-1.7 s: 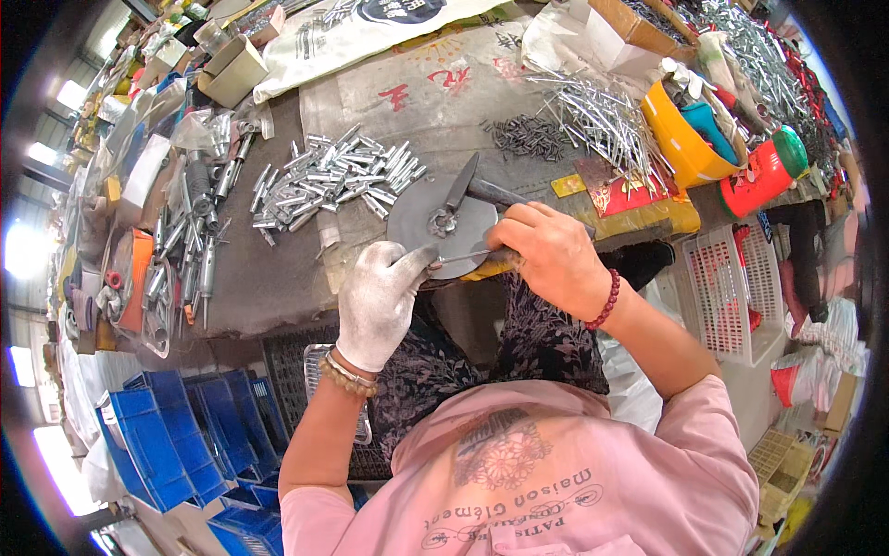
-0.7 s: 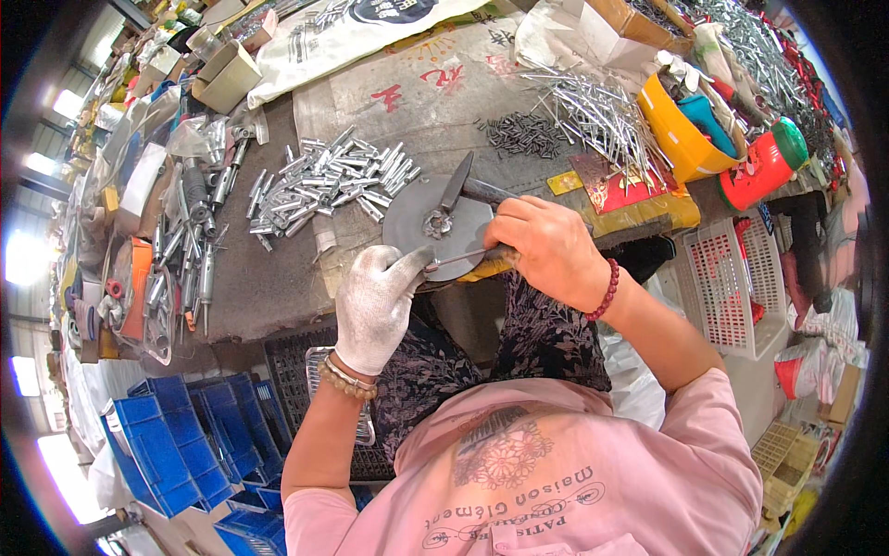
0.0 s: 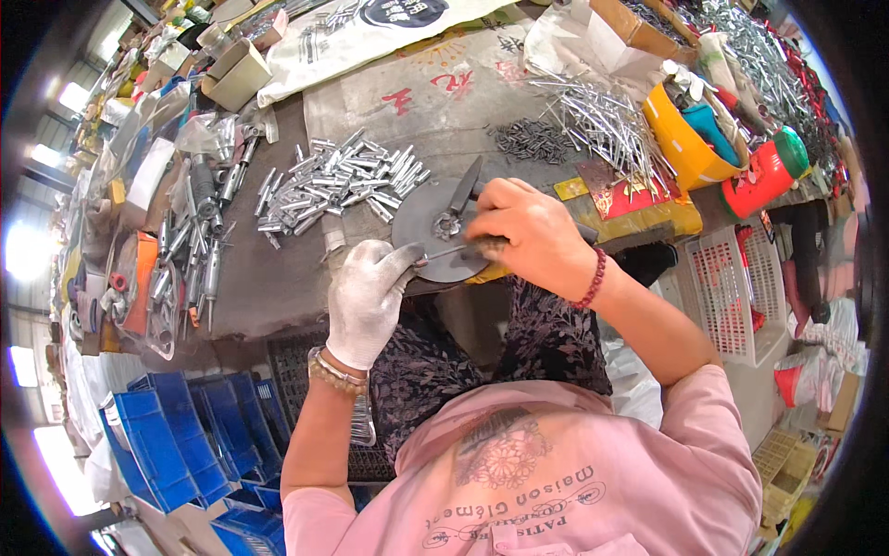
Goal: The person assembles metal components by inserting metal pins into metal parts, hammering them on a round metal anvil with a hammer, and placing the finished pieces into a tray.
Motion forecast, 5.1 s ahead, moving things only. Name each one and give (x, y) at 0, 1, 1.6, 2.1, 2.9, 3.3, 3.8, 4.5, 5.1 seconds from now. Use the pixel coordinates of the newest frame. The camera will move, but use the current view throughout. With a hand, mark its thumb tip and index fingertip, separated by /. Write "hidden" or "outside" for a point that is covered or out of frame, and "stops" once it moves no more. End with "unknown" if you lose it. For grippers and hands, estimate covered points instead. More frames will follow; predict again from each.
hammer with dark handle: (481, 193) (473, 238) (464, 231) (480, 185) (489, 185) stops
right hand: (485, 244)/(475, 235) (516, 259)/(455, 234) (511, 261)/(455, 226) (501, 228)/(479, 210) (494, 243)/(485, 235) (494, 249)/(485, 241) (490, 248)/(478, 239) (487, 248)/(479, 239) (481, 249)/(474, 245)

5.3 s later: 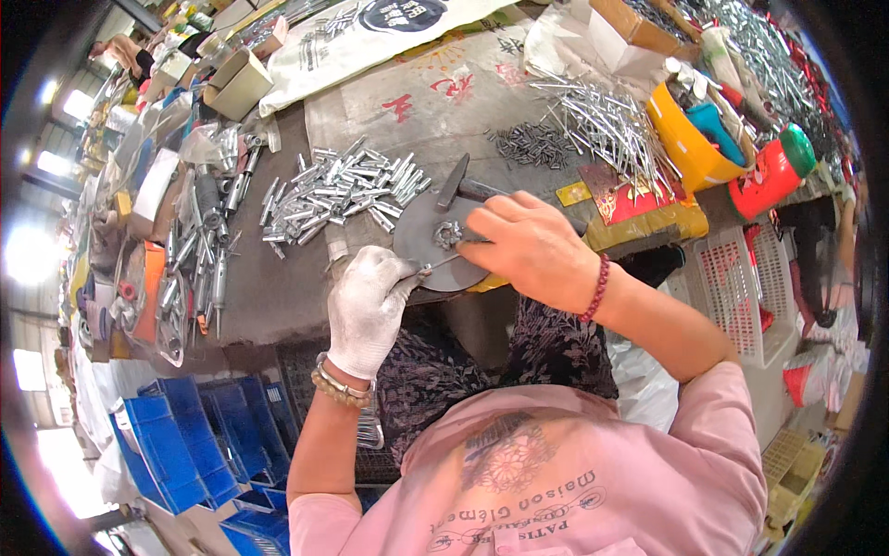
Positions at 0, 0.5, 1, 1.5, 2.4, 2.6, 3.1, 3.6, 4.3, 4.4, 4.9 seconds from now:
hammer with dark handle: (486, 193) (475, 248) (481, 235) (503, 206) stops
metal sleeve with thin rod fitted: (432, 267) (438, 265) (442, 264) (445, 275) (422, 313) (372, 355) (351, 421) hidden hidden hidden hidden
left hand: (415, 280)/(412, 273) (422, 279)/(419, 272) (425, 280)/(420, 270) (423, 280)/(417, 267) (425, 321)/(387, 282) (370, 361)/(341, 341) (354, 426)/(339, 426) (305, 410)/(301, 409) (373, 236)/(376, 224) (368, 239)/(367, 230) (429, 279)/(425, 268)
right hand: (489, 263)/(477, 259) (536, 267)/(484, 237) (536, 267)/(480, 235) (502, 302)/(496, 288) (471, 366)/(431, 323) (493, 367)/(444, 320) (495, 367)/(453, 332) (503, 344)/(477, 323) (563, 322)/(551, 309) (583, 297)/(574, 279) (611, 190)/(603, 179)

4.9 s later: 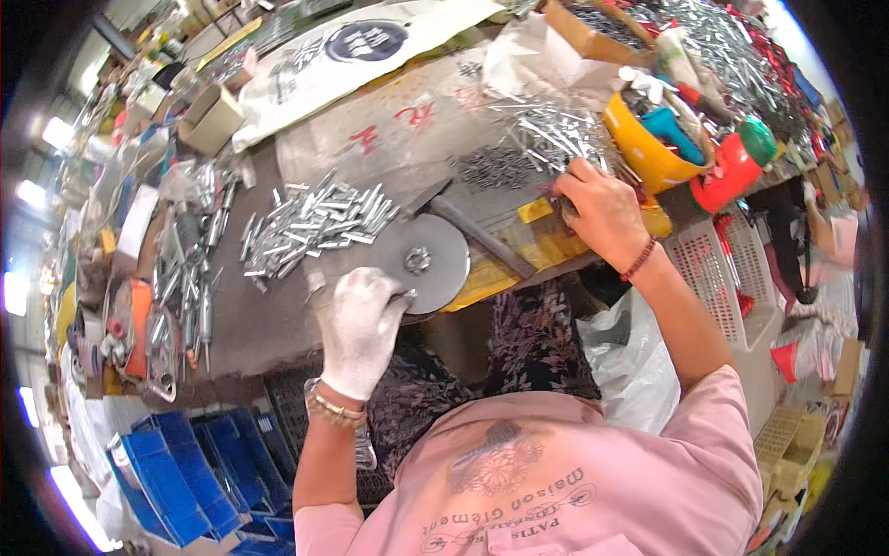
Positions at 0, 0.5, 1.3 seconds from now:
thin metal rod: (560, 174) (425, 291) (420, 291)
right hand: (569, 203)/(560, 193) (457, 290)/(441, 286) (434, 287)/(428, 286)

